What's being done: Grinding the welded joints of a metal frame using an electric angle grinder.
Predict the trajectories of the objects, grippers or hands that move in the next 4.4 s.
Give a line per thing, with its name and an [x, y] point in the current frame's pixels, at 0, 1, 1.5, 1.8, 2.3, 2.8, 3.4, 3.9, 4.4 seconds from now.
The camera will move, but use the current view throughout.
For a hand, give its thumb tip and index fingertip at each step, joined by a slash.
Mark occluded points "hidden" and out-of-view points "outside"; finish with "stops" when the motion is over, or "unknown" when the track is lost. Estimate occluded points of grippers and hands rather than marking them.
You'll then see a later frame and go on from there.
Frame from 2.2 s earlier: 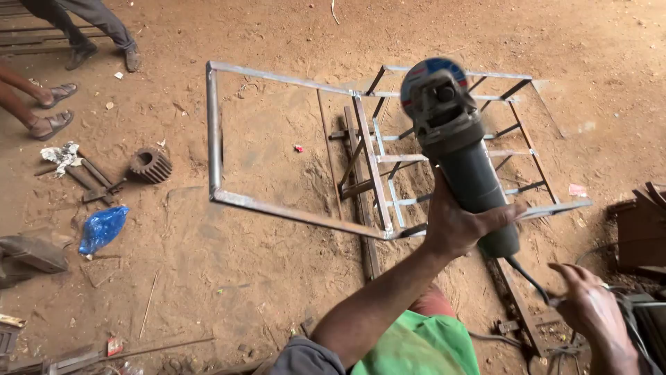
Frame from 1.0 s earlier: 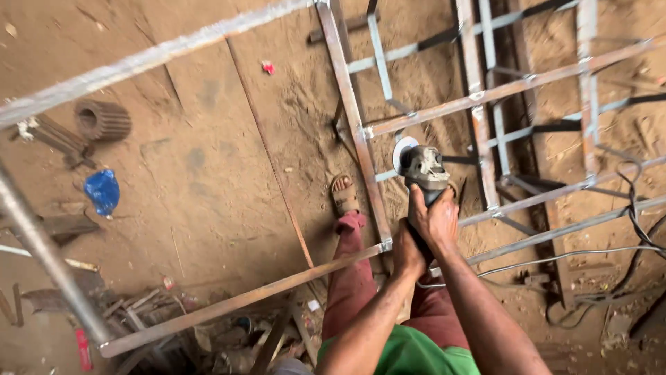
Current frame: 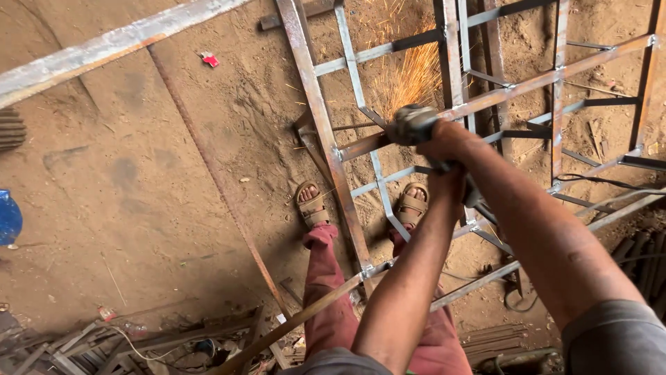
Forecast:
corded electric angle grinder: [432, 141] [414, 156] [466, 162] [465, 158] [543, 113] [548, 87] [531, 65] [528, 67] [520, 68]
left hand: [465, 159]/[460, 160] [451, 185]/[434, 177] [478, 199]/[468, 191] [475, 197]/[453, 184] [390, 188]/[384, 175] [222, 162]/[173, 164] [207, 172]/[190, 176] stops
right hand: [420, 152]/[436, 138] [405, 175]/[435, 146] [454, 168]/[480, 160] [455, 167]/[477, 157] [529, 121]/[551, 103] [532, 98]/[546, 90] [517, 81]/[529, 73] [517, 82]/[527, 74] [510, 85]/[520, 76]

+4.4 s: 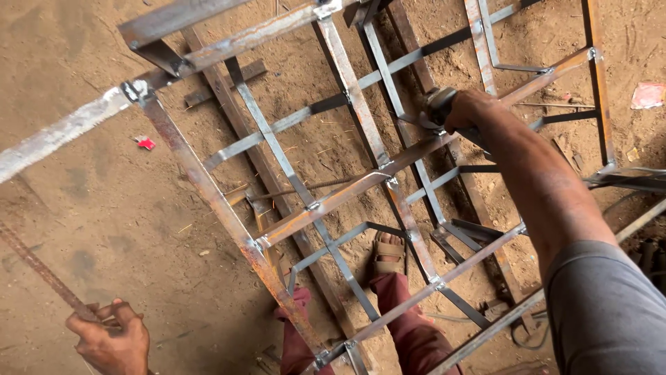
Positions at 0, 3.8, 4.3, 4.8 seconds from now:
corded electric angle grinder: [458, 117] [509, 104] [578, 270] [525, 360]
right hand: [451, 136]/[461, 123] [496, 98]/[507, 86] [561, 284]/[582, 249] unknown

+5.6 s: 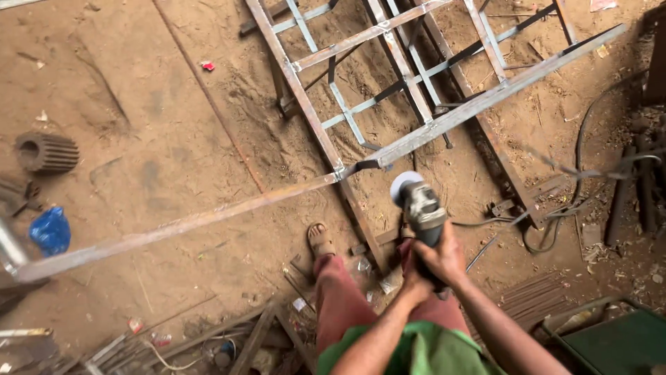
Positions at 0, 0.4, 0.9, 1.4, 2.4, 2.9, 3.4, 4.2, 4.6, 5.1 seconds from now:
corded electric angle grinder: [427, 227] [396, 213] [419, 219] [490, 270] outside [540, 138] [490, 113] [483, 122] [487, 117] [489, 118]
left hand: [453, 261]/[437, 237] [416, 241]/[412, 224] [421, 246]/[413, 230] [471, 339]/[467, 286] outside [538, 177]/[518, 152] [477, 139]/[473, 116] [477, 145]/[471, 126] [482, 139]/[476, 118] [483, 140]/[477, 121]
right hand: [417, 243]/[435, 221] [387, 225]/[406, 205] [407, 234]/[425, 214] [470, 284]/[495, 260] outside [542, 134]/[532, 134] [490, 110]/[480, 109] [485, 115]/[478, 116] [486, 112]/[478, 112] [491, 112]/[482, 113]

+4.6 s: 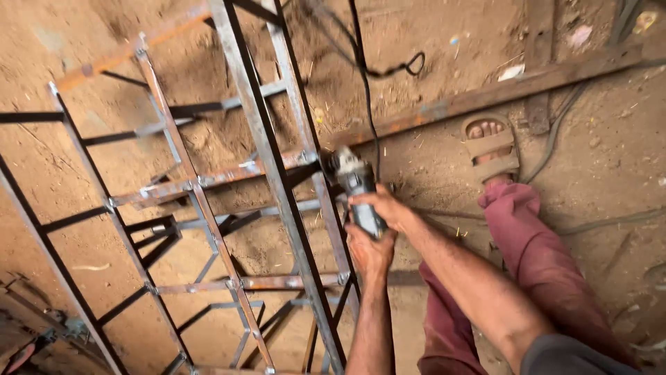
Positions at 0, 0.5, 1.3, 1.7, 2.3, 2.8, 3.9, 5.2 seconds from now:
corded electric angle grinder: [360, 193] [362, 188] [359, 182] [355, 174] [361, 185] [392, 218] [388, 280] [389, 267]
left hand: [389, 228]/[357, 221] [393, 221]/[361, 218] [388, 221]/[357, 215] [386, 216]/[352, 210] [394, 218]/[362, 216] [445, 256]/[408, 256] outside/[319, 367] [329, 374]/[318, 362]
right hand: [351, 201]/[350, 198] [353, 193]/[353, 193] [351, 192]/[350, 188] [348, 186]/[346, 181] [353, 193]/[352, 188] [386, 242]/[385, 227] [413, 288]/[392, 268] [412, 275]/[388, 256]

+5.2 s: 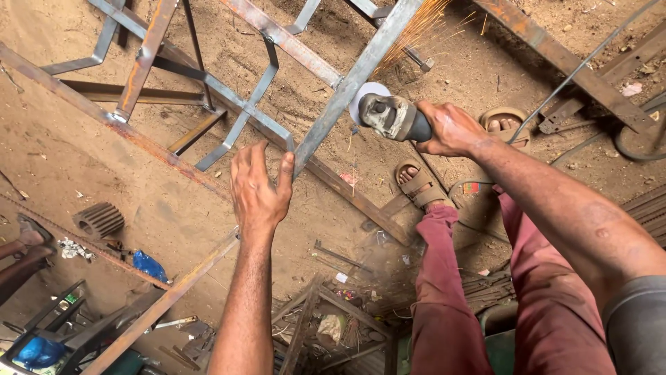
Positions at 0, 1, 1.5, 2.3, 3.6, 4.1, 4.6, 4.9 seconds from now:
corded electric angle grinder: [408, 122] [397, 128] [398, 128] [350, 172] [354, 169] [350, 174] [356, 165] [415, 159]
left hand: [289, 157]/[263, 143] [290, 154]/[262, 141] [290, 153]/[262, 141] [291, 158]/[269, 142] [308, 168]/[277, 142] [311, 166]/[280, 140] stops
right hand: [423, 145]/[418, 112] [411, 152]/[408, 119] [413, 153]/[411, 125] [350, 166]/[338, 159] [357, 159]/[339, 153] [354, 162]/[334, 159] [359, 156]/[340, 152] [412, 159]/[401, 150]

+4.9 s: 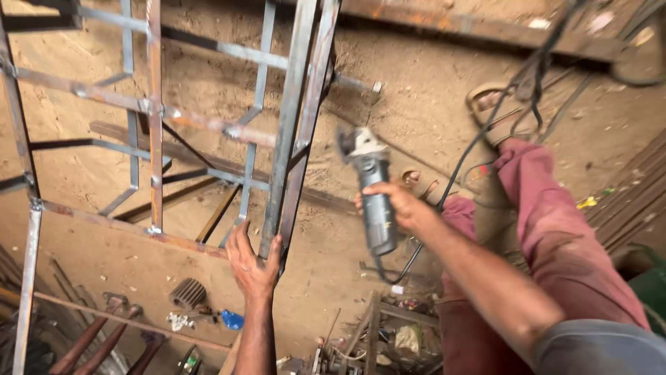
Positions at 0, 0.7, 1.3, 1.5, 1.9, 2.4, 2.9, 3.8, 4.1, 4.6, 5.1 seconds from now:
corded electric angle grinder: [373, 190] outside outside outside outside outside outside outside outside outside outside
left hand: [279, 237]/[246, 221] [287, 208]/[240, 191] outside outside outside outside outside outside outside outside outside
right hand: [366, 193]/[361, 184] outside outside outside outside outside outside outside outside outside outside

